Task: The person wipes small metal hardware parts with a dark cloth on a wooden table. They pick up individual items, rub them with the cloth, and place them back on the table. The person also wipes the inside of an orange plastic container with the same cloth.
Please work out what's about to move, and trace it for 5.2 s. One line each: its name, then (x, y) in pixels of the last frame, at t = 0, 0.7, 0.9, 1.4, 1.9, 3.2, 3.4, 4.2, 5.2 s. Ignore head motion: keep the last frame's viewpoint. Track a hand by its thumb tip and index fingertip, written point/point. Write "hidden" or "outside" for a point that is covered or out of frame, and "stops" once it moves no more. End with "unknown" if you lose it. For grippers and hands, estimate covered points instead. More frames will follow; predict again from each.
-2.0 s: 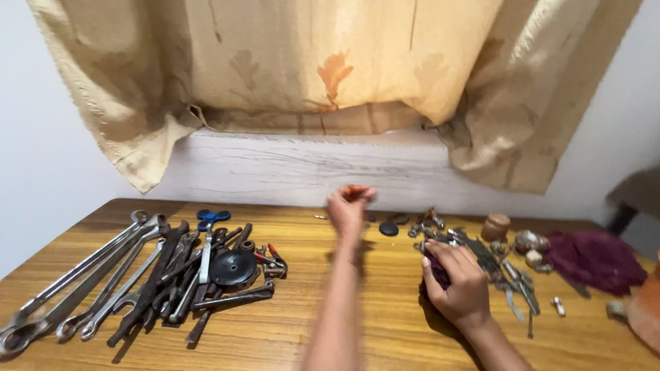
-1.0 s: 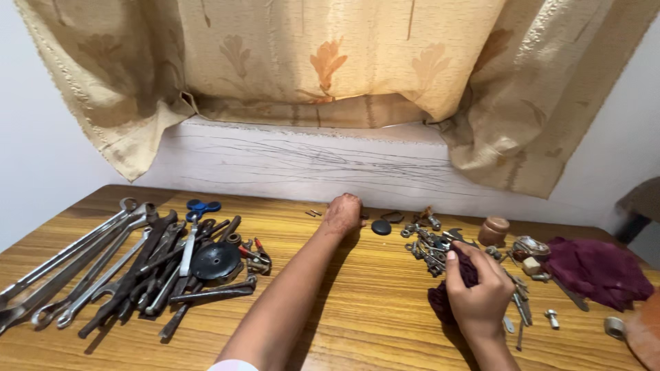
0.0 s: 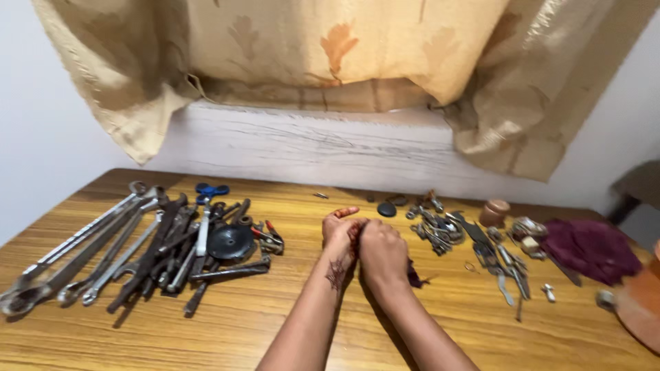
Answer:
dark maroon wiping cloth: (412, 274) (491, 250) (502, 253) (511, 272) (502, 259) (440, 239) (469, 250) (492, 240) (442, 269)
left hand: (366, 218)/(354, 210) (318, 214)/(315, 198) (330, 205)/(336, 188) (411, 243)/(415, 244) (419, 251)/(423, 246) (442, 208)/(435, 221) (384, 182)/(386, 188) (406, 249)/(412, 238) (456, 229)/(465, 226)
right hand: (374, 231)/(374, 228) (511, 205)/(524, 221) (509, 209)/(537, 217) (499, 268)/(530, 243) (493, 244)/(520, 228) (448, 230)/(447, 215) (464, 227)/(467, 221) (493, 218)/(500, 215) (445, 232)/(445, 222)

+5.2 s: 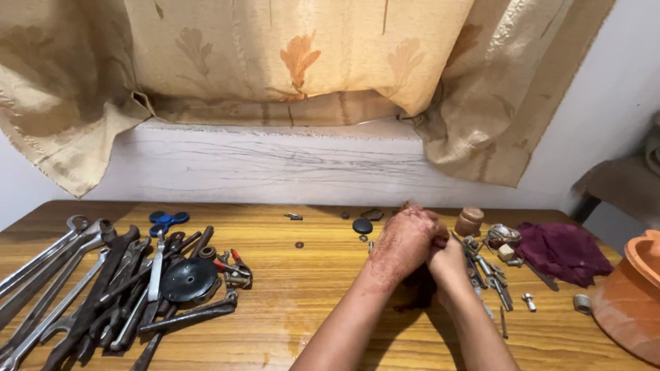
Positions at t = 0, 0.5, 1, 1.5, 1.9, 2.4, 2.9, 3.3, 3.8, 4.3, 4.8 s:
dark maroon wiping cloth: (421, 280) (419, 254) (447, 257) (423, 251) (437, 251) (435, 256) (471, 256) (421, 252) (436, 261) (455, 253) (490, 258)
slim steel bolt: hidden hidden (424, 235) (369, 226) (332, 221) (294, 215) stops
left hand: (434, 241)/(443, 238) (416, 219)/(421, 214) (444, 252)/(448, 220) (413, 227)/(403, 225) (298, 207)/(300, 205) (291, 217)/(291, 204) (381, 278)/(376, 257) (413, 233)/(409, 229) (432, 246)/(430, 236) (382, 254)/(384, 247) (371, 264)/(376, 259)
right hand: (421, 242)/(421, 231) (416, 230)/(415, 222) (450, 220)/(450, 224) (418, 219)/(416, 222) (458, 212)/(450, 219) (452, 215)/(444, 223) (501, 213)/(493, 219) (424, 238)/(420, 218) (433, 227)/(435, 236) (463, 223)/(464, 224) (504, 228)/(503, 231)

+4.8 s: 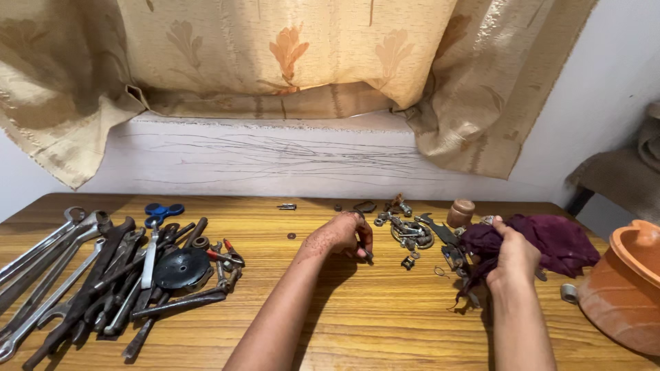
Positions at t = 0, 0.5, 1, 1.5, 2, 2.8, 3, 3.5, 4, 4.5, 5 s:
dark maroon wiping cloth: (482, 247) (429, 248) (378, 251) (405, 225) (406, 226) (415, 245) (416, 245) (416, 241) (419, 244) (394, 251) (418, 244)
left hand: (365, 255)/(370, 250) (369, 255)/(378, 253) (365, 249)/(365, 238) (394, 213)/(405, 213) (371, 208)/(377, 212) (345, 211)/(345, 208) (346, 211)/(342, 207) (346, 215)/(343, 196) (353, 252)/(361, 238) (377, 241)/(378, 227) (370, 215)/(370, 210)
right hand: (496, 218)/(495, 221) (429, 218)/(432, 218) (376, 266)/(379, 241) (396, 230)/(403, 219) (406, 223)/(413, 212) (423, 227)/(430, 222) (424, 228)/(434, 225) (423, 228)/(431, 224) (428, 227)/(436, 225) (383, 239)/(383, 235) (418, 215)/(427, 216)

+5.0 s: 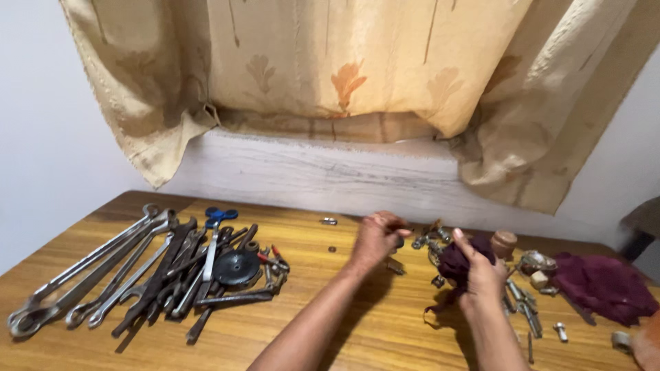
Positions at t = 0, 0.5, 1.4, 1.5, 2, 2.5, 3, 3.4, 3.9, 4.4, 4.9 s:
dark maroon wiping cloth: (457, 266) (474, 264) (404, 271) (416, 288) (432, 286) (460, 275) (478, 270) (467, 273) (443, 275) (434, 274) (453, 274)
left hand: (408, 233)/(409, 228) (369, 223)/(375, 218) (404, 246)/(407, 242) (411, 249)/(412, 242) (323, 227)/(334, 234) (335, 243)/(336, 238) (386, 245)/(388, 233) (395, 242)/(396, 238) (424, 240)/(424, 231) (419, 257)/(426, 235) (372, 234)/(367, 234)
right hand: (458, 236)/(467, 239) (471, 236)/(480, 242) (419, 245)/(424, 250) (426, 243)/(422, 253) (443, 244)/(446, 252) (481, 235)/(474, 254) (508, 236)/(495, 248) (492, 237)/(481, 240) (463, 242)/(457, 256) (443, 239)/(443, 254) (473, 234)/(470, 260)

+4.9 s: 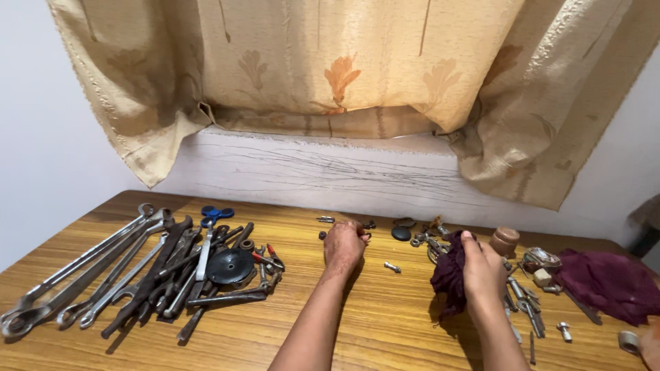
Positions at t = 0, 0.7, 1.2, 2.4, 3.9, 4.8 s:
dark maroon wiping cloth: (450, 275) (460, 270) (462, 273) (439, 271) (469, 280) (445, 288)
left hand: (368, 235)/(362, 235) (368, 228)/(373, 222) (371, 226)/(376, 223) (442, 243)/(448, 230) (420, 234)/(427, 230) (446, 258)/(444, 255)
right hand: (469, 233)/(467, 261) (483, 234)/(476, 243) (487, 235)/(475, 245) (446, 240)/(442, 246) (481, 235)/(481, 249) (458, 240)/(446, 256)

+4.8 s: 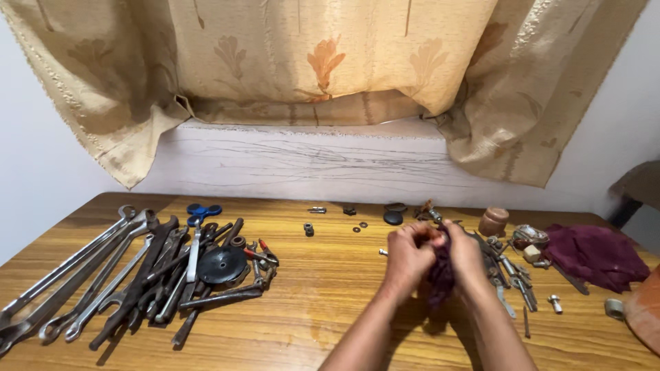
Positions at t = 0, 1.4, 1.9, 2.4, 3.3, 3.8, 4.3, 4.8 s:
dark maroon wiping cloth: (440, 268) (458, 211) (428, 230) (422, 250) (427, 233) (524, 224) (488, 228) (468, 250)
short silver bolt: (384, 251) (384, 251) (385, 255) (361, 240) (318, 212) stops
left hand: (441, 238)/(439, 235) (326, 224)/(328, 217) (393, 254)/(387, 249) (407, 238)/(408, 227) (311, 208)/(310, 205) (414, 233)/(415, 224) (438, 232)/(438, 225) (457, 239)/(462, 225)
right hand: (452, 221)/(440, 237) (456, 157)/(458, 170) (429, 208)/(449, 206) (418, 220)/(413, 228) (414, 225)/(428, 235) (553, 189)/(543, 204) (503, 187)/(502, 209) (471, 211)/(468, 228)

